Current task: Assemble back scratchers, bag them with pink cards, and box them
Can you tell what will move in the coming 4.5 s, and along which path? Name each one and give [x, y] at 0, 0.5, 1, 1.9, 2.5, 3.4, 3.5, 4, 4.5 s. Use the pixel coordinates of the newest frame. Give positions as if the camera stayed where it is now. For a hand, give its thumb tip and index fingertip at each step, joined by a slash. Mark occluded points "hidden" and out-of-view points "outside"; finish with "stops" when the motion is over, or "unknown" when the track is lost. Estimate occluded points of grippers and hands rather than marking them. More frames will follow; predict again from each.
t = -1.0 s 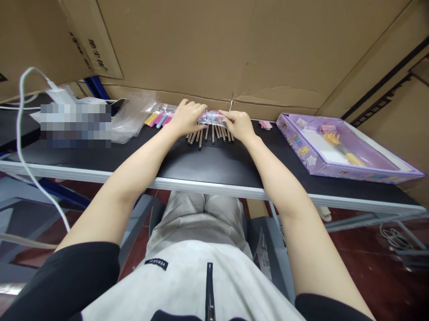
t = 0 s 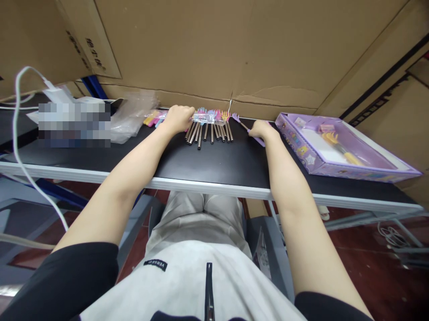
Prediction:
purple back scratcher: [247, 129] [250, 119] [231, 121] [217, 122] [206, 122] [207, 120] [206, 120] [203, 120] [197, 119]
right hand: [250, 136]/[252, 132] [252, 123]/[258, 121] [245, 119]/[252, 119] [238, 123]/[245, 121] [223, 127]/[229, 123] [228, 124]/[235, 123] [226, 124]/[233, 122] [223, 124]/[231, 120] [218, 124]/[228, 120]

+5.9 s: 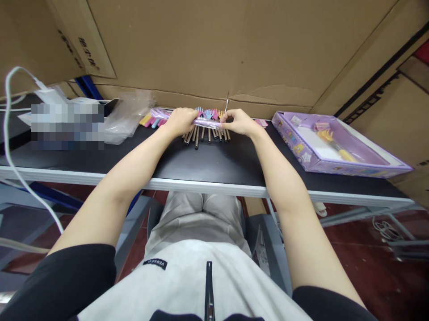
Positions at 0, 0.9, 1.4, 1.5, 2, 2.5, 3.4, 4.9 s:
clear plastic sleeve bag: [192, 121] [200, 122] [221, 109] [230, 112] [236, 128] [237, 130] [236, 129] [196, 128]
purple back scratcher: [193, 121] [202, 125] [222, 111] [232, 116] [236, 129] [236, 131] [236, 130] [192, 128]
left hand: [193, 122]/[196, 120] [209, 122]/[211, 125] [201, 116]/[206, 103] [196, 115]/[202, 101] [192, 117]/[198, 106] [196, 125]/[198, 117] [195, 126]/[198, 119] [185, 131]/[184, 130]
right hand: [217, 129]/[222, 125] [203, 132]/[212, 135] [222, 120]/[225, 120] [232, 122]/[234, 122] [233, 136]/[237, 135] [244, 130]/[243, 134] [234, 131]/[238, 128] [260, 122]/[266, 121]

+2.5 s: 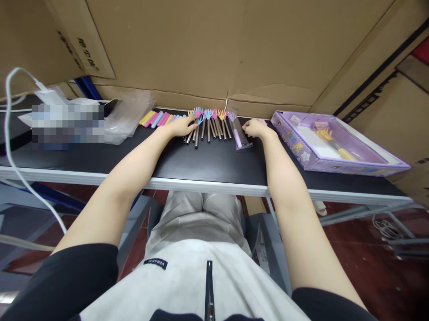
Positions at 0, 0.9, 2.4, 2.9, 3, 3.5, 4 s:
clear plastic sleeve bag: [237, 129] [236, 128] [195, 128] [197, 129] [196, 129] [201, 128] [178, 134]
purple back scratcher: [236, 130] [236, 130] [191, 128] [191, 129] [191, 129] [196, 128] [176, 133]
pink card: hidden hidden [261, 122] [261, 121] [260, 120] [260, 102] [234, 109]
left hand: [195, 125]/[197, 117] [195, 125]/[198, 119] [185, 131]/[184, 130] [181, 132]/[185, 128] [182, 131]/[184, 126] [218, 118]/[219, 108] [217, 129]/[222, 122]
right hand: [244, 129]/[242, 133] [234, 130]/[238, 128] [259, 121]/[266, 120] [259, 125]/[266, 122] [259, 124]/[266, 120] [264, 103]/[261, 103] [239, 109]/[239, 110]

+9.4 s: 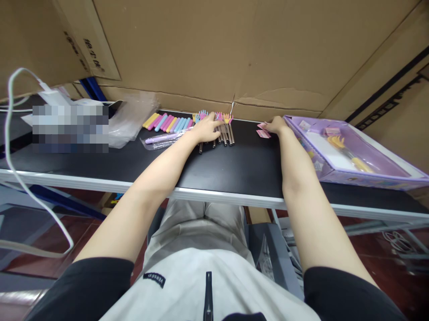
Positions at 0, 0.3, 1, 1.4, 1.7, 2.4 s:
pink and purple card: [262, 126] [264, 126] [254, 96] [225, 120] [226, 121] [236, 119]
right hand: [260, 127]/[266, 127] [263, 127]/[268, 123] [253, 100]/[253, 101] [225, 123]/[226, 123] [225, 124]/[228, 118] [231, 121]/[236, 122]

